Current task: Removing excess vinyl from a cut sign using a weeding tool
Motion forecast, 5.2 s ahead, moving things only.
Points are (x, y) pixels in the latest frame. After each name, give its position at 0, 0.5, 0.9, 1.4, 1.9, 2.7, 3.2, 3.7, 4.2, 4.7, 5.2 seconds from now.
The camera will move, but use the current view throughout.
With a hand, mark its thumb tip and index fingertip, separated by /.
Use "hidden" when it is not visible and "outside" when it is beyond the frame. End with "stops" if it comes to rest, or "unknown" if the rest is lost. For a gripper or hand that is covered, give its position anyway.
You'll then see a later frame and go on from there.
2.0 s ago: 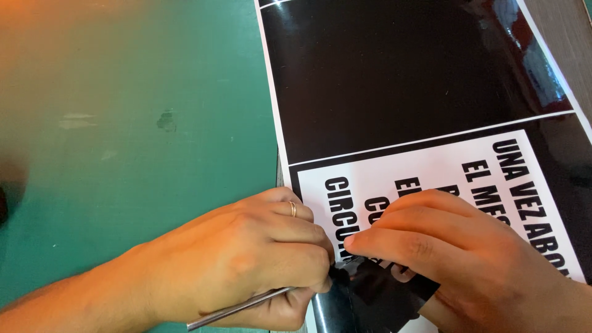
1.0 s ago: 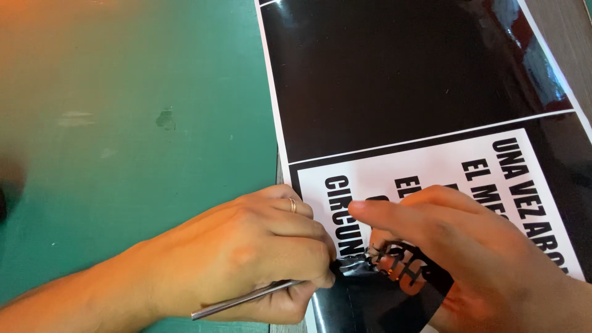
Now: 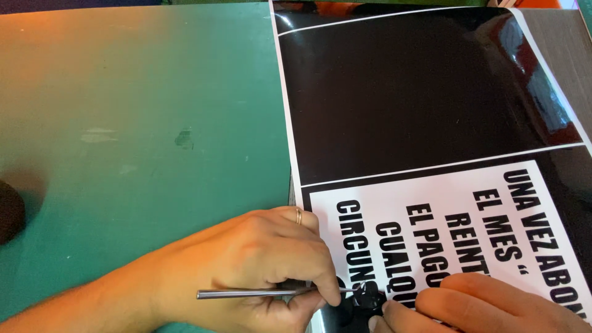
metal weeding tool: (278, 292) (267, 278) (255, 288) (258, 282) (261, 296) (249, 275) outside outside (293, 327) (295, 323) (287, 326)
strip of excess black vinyl: (367, 303) (368, 305) (369, 307) (363, 328) (371, 314) (365, 317) (412, 329) (408, 321) (414, 312) (408, 275) (415, 286)
left hand: (333, 295)/(334, 306) (307, 275)/(323, 286) (290, 293)/(298, 311) (285, 290)/(295, 300) (287, 303)/(299, 316) (275, 289)/(290, 296) outside outside (339, 308)/(330, 331) (334, 312)/(340, 327) (331, 300)/(324, 329)
right hand: (426, 323)/(386, 305) (420, 329)/(386, 315) outside/(388, 308) (398, 330)/(361, 307) outside/(388, 329) outside outside/(365, 303) outside/(360, 277) (409, 305)/(384, 220) (419, 270)/(381, 218) (409, 290)/(382, 226)

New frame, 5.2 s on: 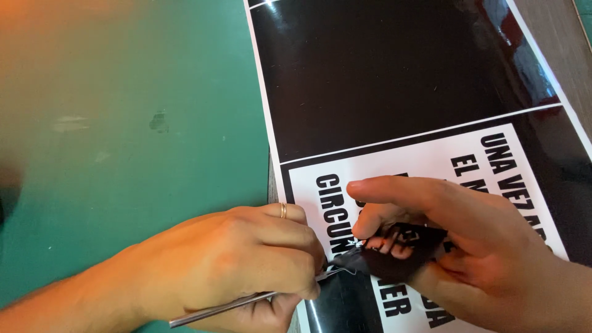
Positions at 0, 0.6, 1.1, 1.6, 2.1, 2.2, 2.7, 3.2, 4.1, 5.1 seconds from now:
metal weeding tool: (264, 295) (258, 297) (248, 303) (250, 306) (247, 318) (244, 318) (286, 322) (323, 326) (324, 324) (245, 250)
strip of excess black vinyl: (393, 252) (358, 243) (371, 271) (356, 270) (378, 271) (372, 283) (373, 274) (363, 269) (377, 250) (366, 275)
left hand: (307, 268)/(300, 295) (281, 270)/(298, 301) (273, 287)/(268, 303) (286, 288)/(271, 308) (297, 315)/(261, 308) (296, 307)/(261, 305) outside (332, 330)/outside (302, 328)/outside (288, 242)/(315, 258)
right hand: (388, 257)/(360, 196) (379, 277)/(339, 200) (381, 271)/(370, 273) (394, 319)/(361, 295) (395, 262)/(354, 241) (388, 267)/(351, 264) (381, 265)/(348, 272) (373, 281)/(339, 220) (379, 279)/(327, 187) (399, 299)/(391, 293)

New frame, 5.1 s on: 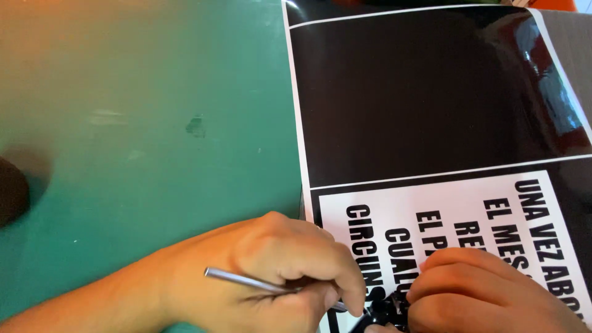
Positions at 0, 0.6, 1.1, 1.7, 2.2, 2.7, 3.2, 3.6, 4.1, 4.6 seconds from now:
metal weeding tool: (282, 290) (282, 318) (293, 316) (308, 315) (326, 308) (311, 310) (317, 310) (322, 310) (309, 311) (309, 313)
strip of excess black vinyl: (387, 310) (387, 308) (390, 304) (394, 300) (389, 304) (392, 301) (391, 302) (391, 302) (393, 303) (392, 310)
left hand: (328, 286)/(355, 306) (334, 326)/outside (338, 312)/(335, 323) (362, 322)/(315, 320) (358, 321)/(313, 312) (356, 321)/(327, 318) (364, 319)/(325, 313) (367, 322)/(339, 314) (355, 317)/(319, 317) (355, 322)/(318, 318)
right hand: outside/(412, 331) outside/(376, 316) (417, 330)/(404, 324) outside/(407, 300) (439, 330)/(412, 309) outside/(412, 309) outside/(407, 311) outside/(405, 310) outside/(407, 314) outside/(406, 320)

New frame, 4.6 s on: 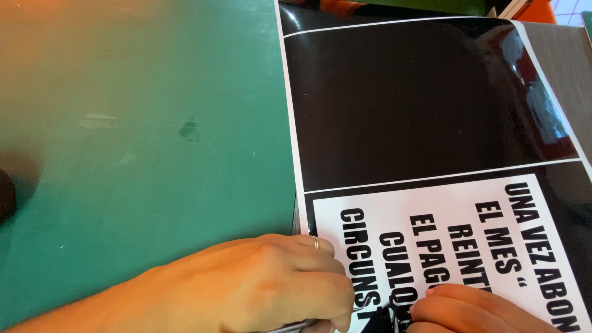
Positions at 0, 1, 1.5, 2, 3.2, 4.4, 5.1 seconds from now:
metal weeding tool: (301, 325) outside outside outside outside outside outside
strip of excess black vinyl: (387, 321) outside outside outside outside outside outside
left hand: outside/(309, 330) outside outside outside outside outside outside
right hand: outside/(401, 332) outside outside outside outside/(403, 330) outside outside/(375, 330)

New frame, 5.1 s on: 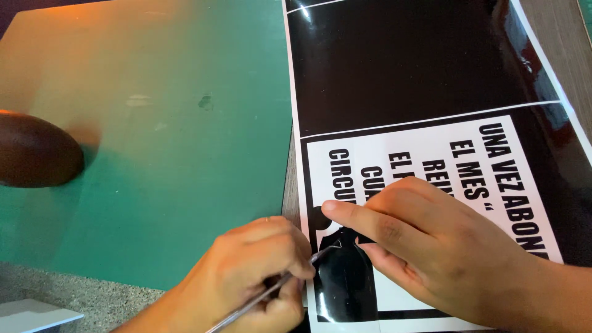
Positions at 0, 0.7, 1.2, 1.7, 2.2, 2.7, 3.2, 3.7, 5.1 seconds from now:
metal weeding tool: (276, 287) (292, 302) (298, 300) (298, 301) (242, 270) (261, 264) (261, 304) (284, 307) (288, 304)
strip of excess black vinyl: (356, 238) (352, 247) (347, 241) (347, 248) (353, 244) (354, 239) (360, 248) (356, 240) (352, 223)
left hand: (287, 273)/(303, 278) (307, 274)/(313, 293) (303, 277)/(303, 294) (305, 280)/(291, 300) (269, 260)/(275, 272) (292, 254)/(309, 257) (267, 288)/(282, 305) (295, 285)/(299, 305) (296, 281)/(279, 305)
right hand: (365, 234)/(333, 209) (362, 240)/(335, 230) (353, 233)/(345, 227) (356, 234)/(349, 232) (368, 259)/(362, 258) (387, 252)/(359, 254) (370, 239)/(341, 238) (376, 237)/(338, 221) (366, 213)/(322, 229)

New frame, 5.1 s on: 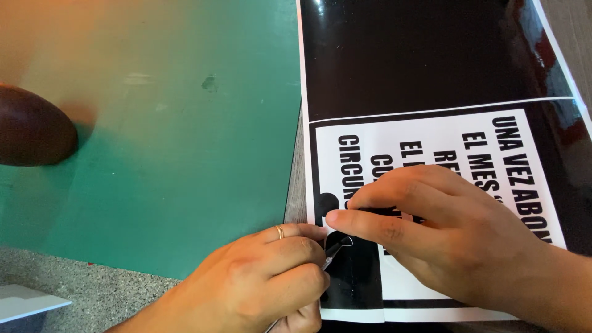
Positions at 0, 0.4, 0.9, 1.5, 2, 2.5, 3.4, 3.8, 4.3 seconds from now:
metal weeding tool: (302, 294) (302, 295) (300, 297) (298, 303) (300, 302) (301, 301) (305, 302) (300, 287) (302, 271)
strip of excess black vinyl: (368, 214) (370, 213) (372, 211) (372, 217) (371, 214) (372, 214) (375, 218) (369, 231) (369, 226)
left hand: (309, 271)/(293, 295) (298, 269)/(298, 290) (301, 271)/(304, 292) (306, 281)/(306, 298) (308, 278)/(298, 298) (313, 281)/(300, 298) (321, 281)/(329, 289) (330, 270)/(340, 275) (335, 267)/(340, 264)
right hand: (382, 204)/(338, 218) (378, 209)/(341, 219) (355, 233)/(332, 208) (384, 205)/(367, 231) (379, 207)/(365, 229) (370, 215)/(367, 231) (388, 220)/(343, 234) (400, 225)/(370, 207) (395, 235)/(369, 204)

